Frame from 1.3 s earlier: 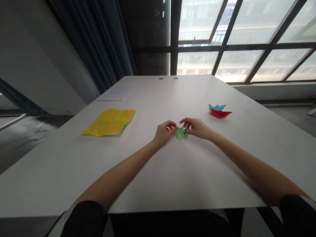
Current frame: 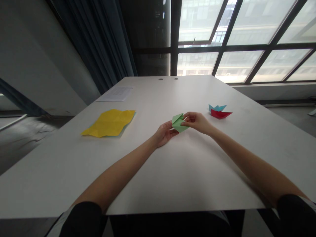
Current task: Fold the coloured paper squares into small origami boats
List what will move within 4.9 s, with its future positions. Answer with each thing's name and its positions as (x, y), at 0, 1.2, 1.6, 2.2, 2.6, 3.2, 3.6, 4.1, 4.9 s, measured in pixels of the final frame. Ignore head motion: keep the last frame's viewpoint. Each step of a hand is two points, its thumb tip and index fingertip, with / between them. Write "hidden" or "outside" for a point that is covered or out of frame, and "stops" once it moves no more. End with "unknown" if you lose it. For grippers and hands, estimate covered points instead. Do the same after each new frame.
left hand: (172, 122)/(177, 121) (173, 123)/(179, 124) (170, 120)/(179, 122) (170, 119)/(179, 122) (174, 123)/(179, 122) (177, 127)/(179, 123) (175, 124)/(177, 123) (170, 122)/(176, 122) (175, 124)/(177, 124)
right hand: (182, 125)/(182, 120) (180, 122)/(179, 122) (182, 123)/(180, 124) (178, 131)/(177, 129) (179, 131)/(179, 129) (177, 128)/(178, 131) (177, 129)/(176, 128) (181, 125)/(178, 125) (178, 127)/(177, 126)

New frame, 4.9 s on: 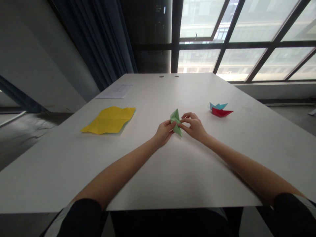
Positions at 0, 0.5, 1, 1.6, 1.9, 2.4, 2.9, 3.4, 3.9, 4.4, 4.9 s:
green origami paper boat: (176, 123) (176, 124) (177, 127) (178, 129) (179, 129) (180, 124) (180, 127) (180, 131) (173, 124) (174, 124) (177, 119)
left hand: (176, 122)/(178, 122) (176, 122)/(178, 122) (178, 124)/(180, 124) (180, 126)/(181, 127) (181, 128)/(181, 127) (179, 126)/(179, 123) (180, 126)/(179, 127) (181, 126)/(178, 129) (171, 117)/(170, 122) (172, 118)/(171, 121) (176, 121)/(173, 122)
right hand: (179, 125)/(178, 124) (179, 126)/(178, 127) (183, 121)/(183, 110) (187, 122)/(182, 121) (185, 119)/(182, 117) (181, 121)/(182, 121) (182, 121)/(182, 122) (182, 124)/(183, 126) (178, 123)/(177, 128) (176, 132)/(178, 133) (185, 123)/(184, 121)

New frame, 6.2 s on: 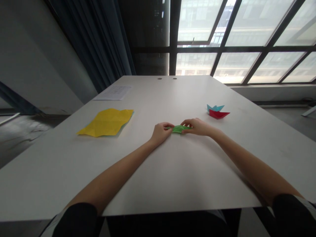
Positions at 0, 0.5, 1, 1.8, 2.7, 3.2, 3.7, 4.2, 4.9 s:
green origami paper boat: (179, 129) (179, 130) (180, 133) (181, 136) (180, 136) (180, 131) (179, 130) (177, 131) (179, 134)
left hand: (172, 129)/(174, 127) (175, 131)/(176, 127) (178, 134)/(178, 128) (180, 138)/(180, 131) (180, 139)/(180, 132) (176, 133)/(176, 127) (172, 139)/(167, 121) unknown
right hand: (182, 131)/(181, 127) (183, 132)/(178, 126) (185, 135)/(181, 134) (185, 134)/(183, 137) (185, 136)/(182, 136) (187, 120)/(186, 122) (189, 118)/(188, 121) (181, 133)/(176, 127) (181, 139)/(178, 132)

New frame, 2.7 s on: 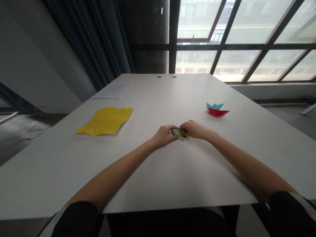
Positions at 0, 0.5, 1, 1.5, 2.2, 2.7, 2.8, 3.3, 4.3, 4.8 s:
green origami paper boat: (179, 134) (179, 129) (178, 128) (177, 130) (179, 132) (181, 130) (187, 124) (223, 118) stops
left hand: (179, 137)/(180, 130) (175, 132)/(176, 125) (171, 138)/(167, 119) unknown
right hand: (184, 134)/(181, 134) (186, 118)/(185, 120) (188, 117)/(188, 120) (180, 131)/(176, 125) (181, 138)/(178, 131) (186, 127)/(185, 127) (193, 121)/(192, 123) (228, 116)/(227, 116) (215, 105)/(213, 105) (183, 131)/(181, 120)

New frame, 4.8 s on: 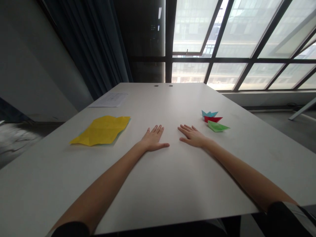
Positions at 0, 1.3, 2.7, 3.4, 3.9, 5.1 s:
yellow paper square: (103, 130) (101, 126) (172, 142) (173, 136) (175, 134) (174, 133)
left hand: (169, 145)/(164, 128) (117, 130)/(112, 130) (168, 140)/(169, 132) (161, 133)/(153, 125) (159, 131)/(157, 130) (162, 133)/(162, 127)

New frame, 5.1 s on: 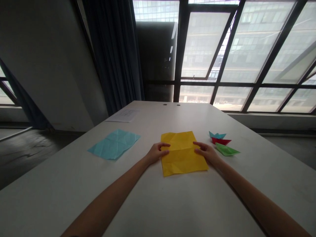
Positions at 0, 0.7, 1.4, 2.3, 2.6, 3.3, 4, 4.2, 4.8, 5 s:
yellow paper square: (182, 153) (179, 154) (176, 162) (180, 162) (179, 161) (181, 157) (175, 151) (176, 154) (181, 157) (179, 155)
left hand: (170, 152)/(170, 146) (165, 144)/(165, 144) (168, 150)/(168, 151) (182, 170)/(178, 151) (178, 169)/(175, 150) (180, 167)/(177, 160) (165, 137)/(166, 141) (164, 139)/(166, 142) (168, 148)/(166, 146) (165, 149)/(164, 146)
right hand: (195, 150)/(193, 144) (194, 148)/(194, 147) (190, 149)/(188, 147) (187, 162)/(182, 152) unknown

